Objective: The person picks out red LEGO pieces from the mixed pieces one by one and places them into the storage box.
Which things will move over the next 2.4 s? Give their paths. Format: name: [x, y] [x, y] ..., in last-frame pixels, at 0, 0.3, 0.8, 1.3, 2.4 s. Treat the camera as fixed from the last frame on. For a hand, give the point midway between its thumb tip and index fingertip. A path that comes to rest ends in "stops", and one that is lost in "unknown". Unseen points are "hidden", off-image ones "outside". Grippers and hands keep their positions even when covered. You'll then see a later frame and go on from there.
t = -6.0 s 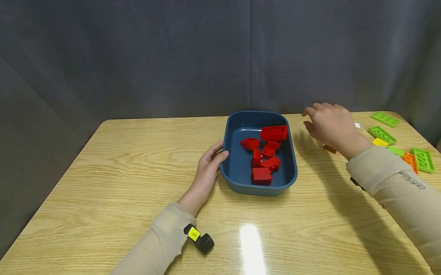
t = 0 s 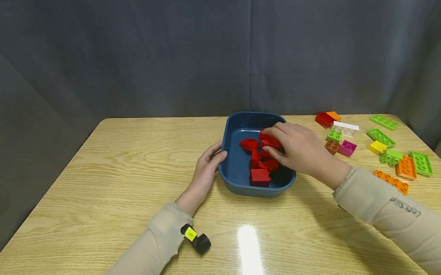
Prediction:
square red LEGO brick: [271, 142] [271, 148] [268, 151] stops
right hand: [262, 143] [261, 149] [260, 152] [263, 153] [298, 121]

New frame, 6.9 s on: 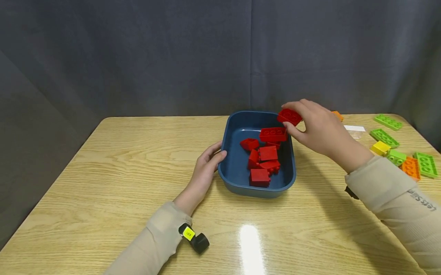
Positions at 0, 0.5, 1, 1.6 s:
small red LEGO brick: [289, 117] [268, 137] [258, 144] [249, 146]
right hand: [281, 119] [260, 139] [252, 147] [262, 148]

